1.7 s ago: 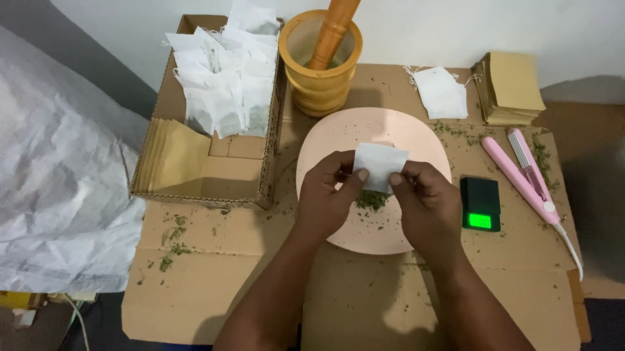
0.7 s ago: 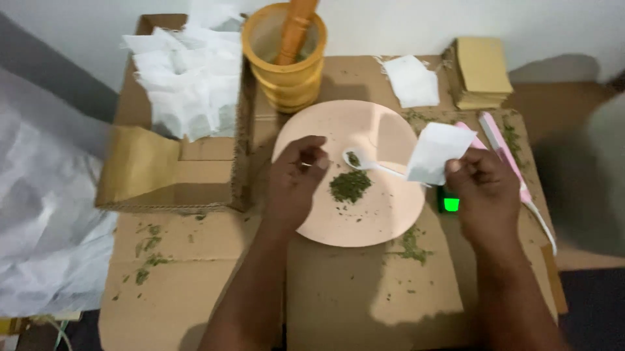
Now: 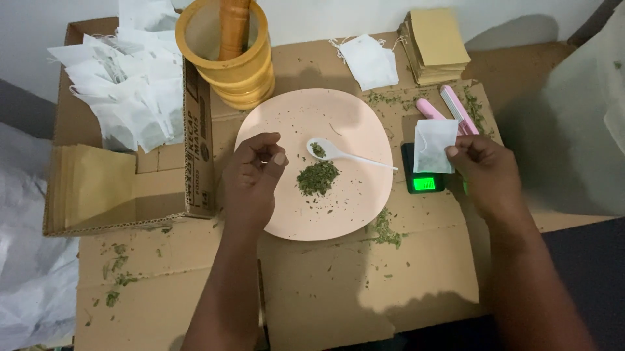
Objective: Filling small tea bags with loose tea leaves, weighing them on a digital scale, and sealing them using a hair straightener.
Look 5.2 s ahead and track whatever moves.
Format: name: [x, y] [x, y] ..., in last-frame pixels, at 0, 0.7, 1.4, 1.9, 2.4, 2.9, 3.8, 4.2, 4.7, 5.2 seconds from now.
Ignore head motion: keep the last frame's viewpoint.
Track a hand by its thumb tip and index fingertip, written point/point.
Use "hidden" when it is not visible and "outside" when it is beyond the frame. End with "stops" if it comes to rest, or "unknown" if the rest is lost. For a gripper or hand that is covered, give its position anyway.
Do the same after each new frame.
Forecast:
white tea bag with tea leaves inside: [435, 146] [425, 151] [425, 151] [425, 151] [425, 151] [425, 151] [425, 151] [425, 151] [432, 150] [374, 155]
left hand: [281, 155]/[278, 139] [280, 155]/[276, 138] [273, 152]/[269, 138] [274, 152]/[271, 140] [274, 153]/[273, 141] [274, 153]/[273, 141] [274, 154]/[272, 140] [274, 154]/[271, 141] [278, 155]/[277, 144] [319, 176]/[320, 152]
right hand: [450, 151]/[448, 147] [454, 150]/[445, 141] [463, 148]/[455, 142] [462, 147]/[455, 141] [462, 147]/[455, 140] [462, 146]/[454, 142] [446, 150]/[444, 142] [448, 151]/[448, 143] [450, 154]/[451, 140] [392, 162]/[397, 147]

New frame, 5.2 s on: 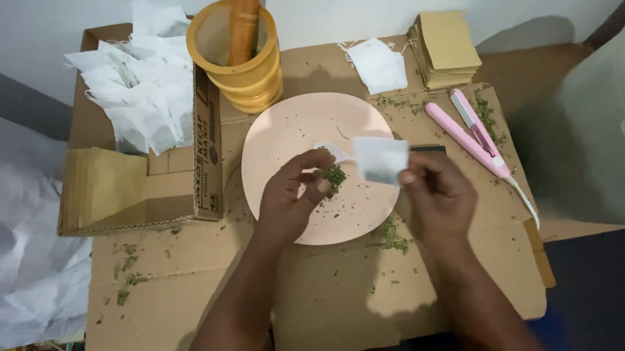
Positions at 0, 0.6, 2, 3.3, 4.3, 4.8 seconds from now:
white tea bag with tea leaves inside: [381, 160] [321, 173] [314, 167] [314, 167] [326, 172] [325, 171]
left hand: [325, 180]/[327, 156] [304, 171]/[306, 166] [301, 167]/[298, 162] [301, 167]/[298, 162] [313, 171]/[313, 168] [319, 174]/[314, 161]
right hand: [399, 167]/[404, 152] [405, 172]/[399, 160] [454, 173]/[436, 168] [457, 185]/[454, 159] [389, 190]/[389, 175] [346, 181]/[347, 160]

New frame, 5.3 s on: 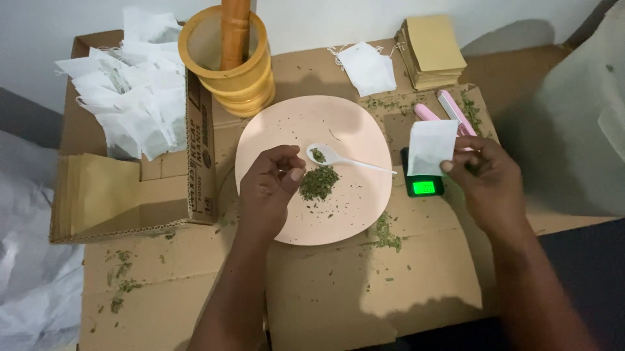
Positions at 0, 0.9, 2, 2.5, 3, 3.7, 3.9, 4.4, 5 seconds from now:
white tea bag with tea leaves inside: [432, 148] [424, 154] [425, 154] [425, 154] [425, 154] [425, 154] [425, 154] [430, 153] [331, 139]
left hand: [299, 171]/[297, 152] [298, 171]/[297, 155] [296, 168]/[294, 154] [296, 168]/[295, 155] [296, 168]/[294, 154] [296, 169]/[295, 154] [295, 168]/[293, 153] [296, 170]/[294, 153] [296, 165]/[291, 139]
right hand: [445, 166]/[454, 146] [444, 161]/[448, 144] [461, 159]/[460, 151] [462, 160]/[460, 152] [461, 160]/[459, 151] [455, 160]/[453, 151] [451, 162]/[446, 153] [450, 158]/[451, 145] [353, 156]/[357, 141]

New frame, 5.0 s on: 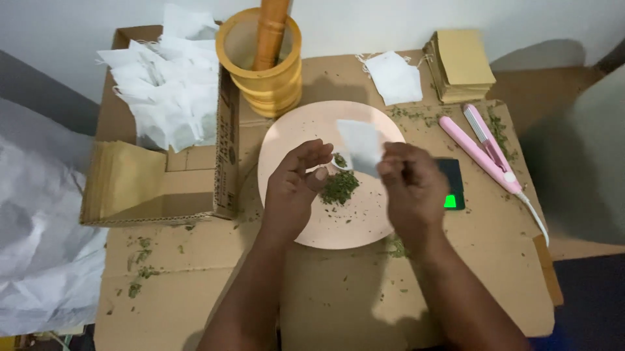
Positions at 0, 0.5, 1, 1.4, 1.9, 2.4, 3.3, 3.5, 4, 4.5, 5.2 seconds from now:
white tea bag with tea leaves inside: [360, 146] [306, 154] [299, 153] [304, 154] [304, 157] [320, 166] [330, 178] [328, 170] [334, 167] [332, 167] [328, 165]
white plastic spoon: [346, 165] [346, 165] [368, 167] [365, 172] [372, 167] [391, 151] [372, 167] [378, 161] stops
left hand: [323, 169]/[320, 143] [290, 154]/[295, 147] [281, 149]/[287, 144] [283, 151]/[286, 145] [290, 152]/[290, 147] [306, 164]/[304, 164] [315, 168]/[324, 160] [308, 180]/[308, 139] [315, 172]/[308, 139] [311, 170]/[310, 143] [305, 166]/[309, 144]
right hand: [382, 165]/[386, 150] [341, 162]/[344, 147] [378, 177]/[379, 170] [374, 180]/[375, 174] [382, 177]/[385, 168] [400, 157]/[399, 147] [385, 168]/[379, 164] [393, 161]/[386, 156] [384, 161]/[377, 161] [381, 166]/[379, 158] [387, 167]/[384, 157]

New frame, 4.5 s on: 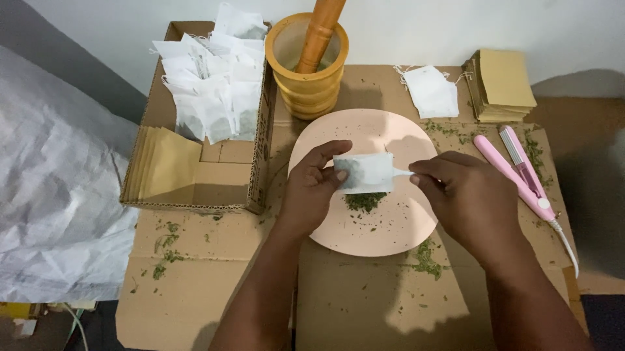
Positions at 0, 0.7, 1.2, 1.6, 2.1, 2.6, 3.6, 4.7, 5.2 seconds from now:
white tea bag with tea leaves inside: [364, 173] [361, 171] [360, 170] [360, 170] [345, 153] [335, 147] [361, 166] [352, 163] [353, 164]
white plastic spoon: [399, 173] [405, 172] [406, 173] [405, 174] [421, 170] [401, 182] hidden [425, 186] [425, 186]
left hand: [344, 174]/[345, 146] [339, 169]/[345, 148] [340, 168]/[345, 149] [338, 169]/[343, 150] [326, 162]/[320, 137] [326, 163]/[321, 135] [342, 161]/[349, 152] [340, 162]/[343, 160] [341, 161]/[346, 161]
right hand: [415, 177]/[414, 168] [421, 178]/[419, 168] [420, 178]/[419, 167] [420, 178]/[416, 170] [437, 177]/[434, 168] [413, 191]/[413, 184] [377, 177]/[371, 174] [511, 206]/[492, 190] [497, 202]/[484, 194]

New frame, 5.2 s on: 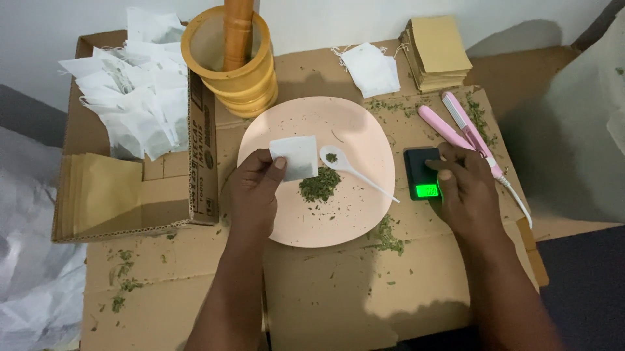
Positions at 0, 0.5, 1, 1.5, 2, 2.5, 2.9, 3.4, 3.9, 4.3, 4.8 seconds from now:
white tea bag with tea leaves inside: [294, 158] [294, 158] [294, 158] [295, 158] [295, 158] [296, 159] [298, 160] [314, 169] [334, 158] [430, 150] [432, 156]
left hand: [280, 157]/[287, 156] [281, 158]/[287, 155] [280, 157]/[286, 156] [281, 157]/[288, 155] [280, 158]/[287, 157] [282, 158]/[287, 157] [284, 162]/[290, 158] [300, 165]/[305, 163] [303, 173]/[303, 153] [295, 175]/[301, 155] [295, 172]/[302, 157]
right hand: [440, 171]/[430, 164] [439, 173]/[431, 164] [444, 170]/[431, 164] [449, 174]/[455, 148] [449, 189]/[446, 154] [448, 186]/[447, 153] [460, 173]/[460, 154] [348, 185]/[354, 157] [351, 177]/[361, 146] [445, 171]/[458, 147] [447, 174]/[458, 146]

